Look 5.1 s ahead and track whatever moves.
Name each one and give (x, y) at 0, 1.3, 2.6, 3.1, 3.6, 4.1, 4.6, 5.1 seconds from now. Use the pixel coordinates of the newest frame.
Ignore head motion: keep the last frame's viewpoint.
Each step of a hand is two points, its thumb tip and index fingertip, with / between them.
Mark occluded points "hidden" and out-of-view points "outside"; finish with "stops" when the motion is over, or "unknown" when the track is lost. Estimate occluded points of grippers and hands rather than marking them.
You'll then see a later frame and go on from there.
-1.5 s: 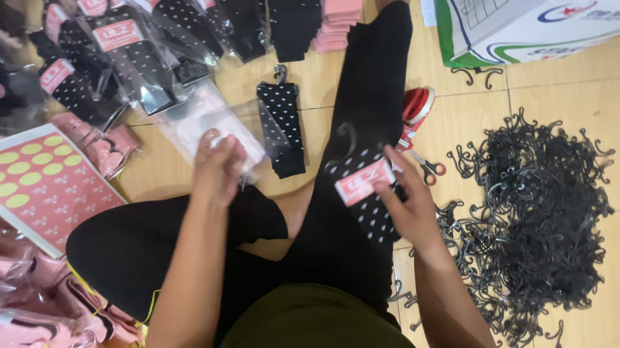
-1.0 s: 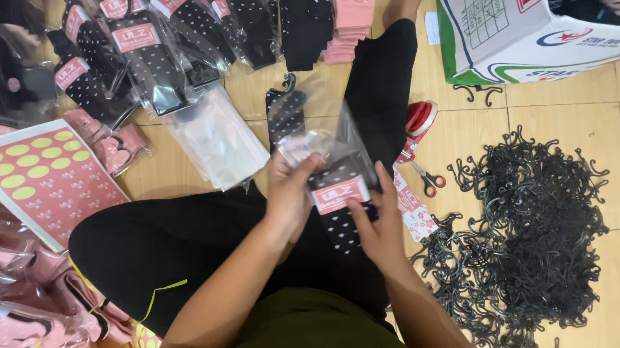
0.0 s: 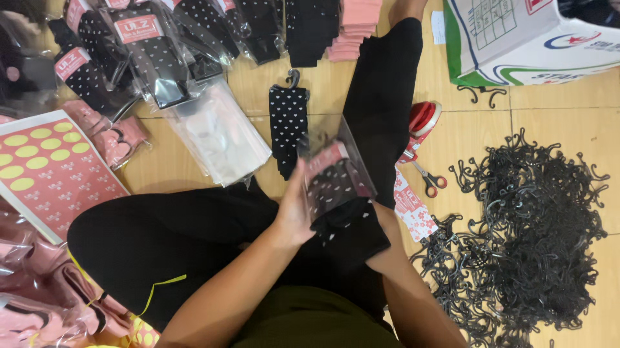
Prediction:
black heart-print socks with hook and pink label: (341, 201) (344, 209) (360, 220) (362, 216) (401, 191) (357, 161) (225, 30) (225, 30)
clear plastic bag: (337, 172) (346, 208) (358, 217) (360, 213) (401, 191) (357, 159) (225, 30) (225, 30)
black heart-print socks with hook: (289, 126) (289, 126) (289, 126) (289, 126) (289, 126) (289, 126) (290, 128) (337, 186)
left hand: (302, 151)/(336, 146) (303, 154)/(325, 175) (338, 199)/(354, 176) (344, 198)/(357, 170) (264, 142)/(275, 121) (204, 153)/(193, 143) (205, 150)/(189, 138) (341, 181)/(334, 159)
right hand: (348, 222)/(349, 193) (354, 289)/(354, 283) (409, 148)/(410, 145) (401, 164)/(394, 157) (420, 190)/(410, 167) (370, 178)/(381, 161) (292, 101)/(301, 86) (330, 203)/(337, 184)

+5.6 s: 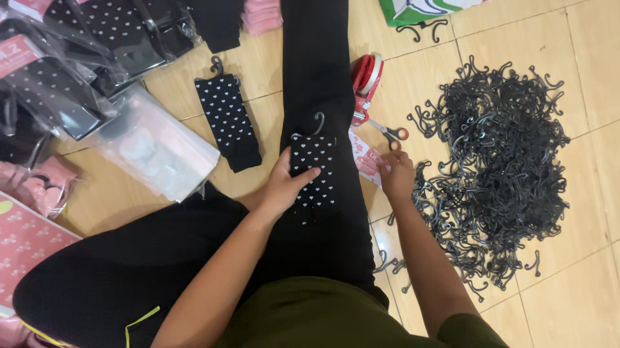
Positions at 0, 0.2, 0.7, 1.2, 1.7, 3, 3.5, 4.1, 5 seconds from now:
black heart-print socks with hook: (314, 178) (319, 179) (323, 184) (324, 184) (335, 178) (325, 194) (359, 181) (348, 168) (303, 222)
pink and white paper label: (370, 159) (371, 160) (312, 165) (309, 169) (318, 161) (322, 194) (357, 177) (343, 146) (288, 213)
clear plastic bag: hidden hidden hidden hidden hidden hidden (139, 153) (155, 148) (202, 159)
left hand: (318, 168)/(308, 147) (321, 169)/(311, 146) (324, 170)/(313, 155) (312, 164)/(302, 159) (269, 172)/(251, 172) (317, 203)/(332, 207) (227, 150)/(222, 133) (146, 173)/(141, 179) (190, 147)/(179, 149)
right hand: (379, 163)/(383, 158) (391, 159)/(391, 158) (329, 166)/(339, 142) (329, 166)/(343, 152) (341, 164)/(350, 149) (354, 168)/(332, 144) (384, 160)/(374, 145) (361, 146)/(361, 135) (312, 207)/(305, 169)

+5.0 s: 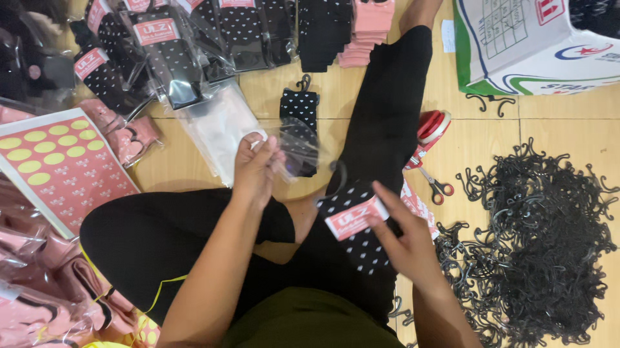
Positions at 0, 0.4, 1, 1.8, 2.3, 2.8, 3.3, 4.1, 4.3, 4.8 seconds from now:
black heart-print socks with hook: (360, 232) (354, 219) (346, 198) (355, 214) (409, 187) (378, 212) (399, 235) (372, 227) (373, 220) (319, 176)
pink and white paper label: (356, 217) (354, 202) (338, 168) (353, 190) (437, 173) (379, 245) (414, 259) (399, 246) (401, 239) (341, 193)
clear plastic bag: (289, 150) (350, 160) (340, 165) (361, 203) (414, 186) (385, 202) (406, 232) (373, 224) (374, 217) (317, 174)
left hand: (272, 138)/(261, 137) (343, 164)/(333, 149) (352, 186)/(342, 166) (373, 201)/(364, 179) (368, 235)/(369, 204) (370, 207)/(371, 187) (379, 196)/(390, 209) (355, 201)/(371, 172) (356, 200)/(373, 168) (298, 179)/(308, 114)
right hand: (370, 222)/(376, 185) (366, 208)/(405, 168) (373, 199)/(372, 178) (378, 181)/(412, 138) (505, 131)/(497, 134) (412, 206)/(422, 200) (427, 203)/(419, 205) (411, 166)/(408, 169) (406, 171)/(404, 171) (354, 178)/(360, 148)

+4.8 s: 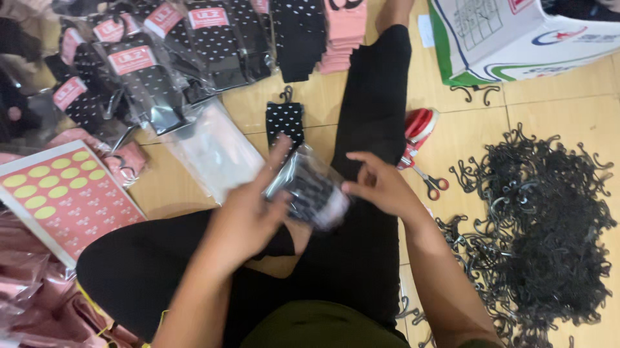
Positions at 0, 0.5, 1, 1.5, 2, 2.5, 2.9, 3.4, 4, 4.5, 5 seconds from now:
black heart-print socks with hook: (310, 190) (187, 62) stops
pink and white paper label: (332, 208) (144, 2) hidden hidden hidden hidden hidden hidden hidden hidden hidden
clear plastic bag: (308, 189) (187, 62) stops
black heart-print socks with hook: (285, 130) (287, 145) (355, 215) (361, 213) (367, 218) (368, 217) (366, 220) (367, 220) (370, 222) (386, 213) (370, 221)
pink and white paper label: hidden (414, 209) (414, 209) (406, 202) (419, 179) (432, 199) (360, 200) (357, 201) (358, 207) (373, 196) (372, 207)
left hand: (287, 200)/(291, 134) (244, 158)/(229, 131) (365, 193)/(361, 176) (368, 204)/(360, 182) (372, 212)/(368, 186) (371, 213)/(368, 189) (369, 217)/(358, 192) (365, 208)/(358, 194) (366, 202)/(359, 190) (321, 201)/(307, 198) (374, 206)/(370, 194)
right hand: (346, 188)/(349, 157) (292, 120)/(297, 108) (363, 252)/(363, 239) (414, 214)/(422, 211) (446, 198)/(444, 195) (462, 205)/(461, 204) (382, 207)/(387, 186) (377, 206)/(387, 183) (374, 206)/(384, 191) (395, 198)/(398, 189) (376, 209)/(384, 197)

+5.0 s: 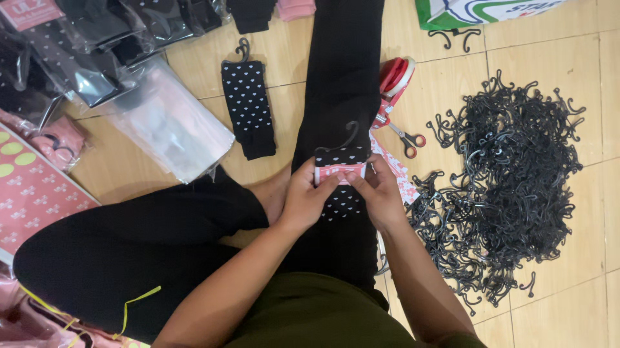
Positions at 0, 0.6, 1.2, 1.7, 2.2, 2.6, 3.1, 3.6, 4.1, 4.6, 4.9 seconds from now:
black heart-print socks with hook: (341, 189) (340, 192) (328, 194) (376, 165) (361, 165) (318, 217) (305, 187) (290, 159) (270, 185) (313, 182) (359, 134)
pink and white paper label: (340, 174) (354, 182) (326, 193) (367, 140) (351, 150) (292, 217) (294, 176) (260, 129) (223, 144) (306, 181) (374, 128)
clear plastic bag: hidden hidden (155, 124) (169, 125) (162, 125) (224, 134) (278, 131) (263, 126) (257, 185) (307, 188) (350, 141)
left hand: (343, 173)/(339, 160) (345, 203)/(344, 192) (324, 206)/(331, 200) (172, 145)/(142, 134) (163, 145)/(153, 137) (199, 124)/(189, 129) (298, 160)/(276, 135) (282, 164)/(273, 148) (239, 151)/(253, 151) (316, 185)/(302, 161) (297, 198)/(297, 184)
right hand: (347, 175)/(354, 161) (377, 122)/(376, 129) (347, 189)/(330, 162) (395, 152)/(384, 134) (369, 149)/(381, 125) (313, 213)/(303, 174) (308, 177)/(333, 133) (317, 179)/(322, 152) (287, 237)/(301, 247) (314, 151)/(319, 108) (470, 79)/(451, 94)

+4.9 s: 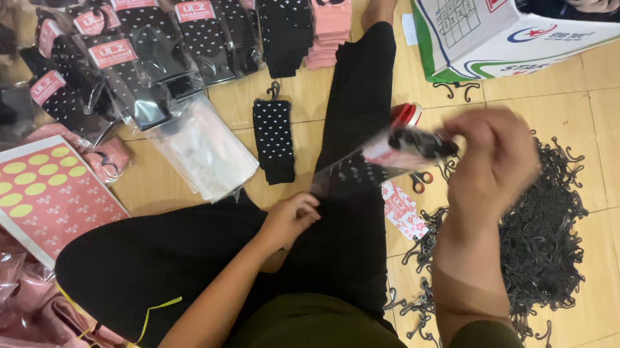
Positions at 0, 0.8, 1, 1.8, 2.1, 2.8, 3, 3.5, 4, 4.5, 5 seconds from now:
black heart-print socks with hook: (376, 162) (352, 226) (352, 226) (342, 224) (343, 218) (217, 41) stops
pink and white paper label: (392, 154) (351, 254) (355, 251) (360, 243) (357, 238) outside outside hidden hidden hidden hidden
clear plastic bag: (370, 164) (353, 222) (354, 219) (341, 220) (341, 214) (217, 41) stops
black heart-print socks with hook: (274, 140) (274, 140) (274, 140) (274, 140) (274, 140) (275, 141) (275, 140) (350, 203) (352, 209) (349, 214) (353, 210)
pink and white paper label: hidden hidden hidden hidden hidden (404, 202) (404, 202) (404, 202) (399, 202) (354, 188) (340, 197)
left hand: (317, 217)/(317, 205) (327, 189)/(344, 188) (317, 185)/(331, 193) (321, 200)/(334, 177) (324, 197)/(336, 171) (239, 146)/(229, 107) (248, 153)/(239, 129) (363, 179)/(352, 165) (363, 199)/(354, 180) (354, 215)/(346, 187) (352, 196)/(334, 185)
right hand: (471, 114)/(457, 125) (385, 185)/(373, 182) (382, 179)/(370, 191) (387, 161)/(384, 163) (353, 183)/(349, 156) (281, 113)/(288, 101) (280, 117)/(285, 106) (355, 253)/(347, 229) (405, 215)/(413, 210) (374, 194)/(374, 180) (357, 200)/(375, 190)

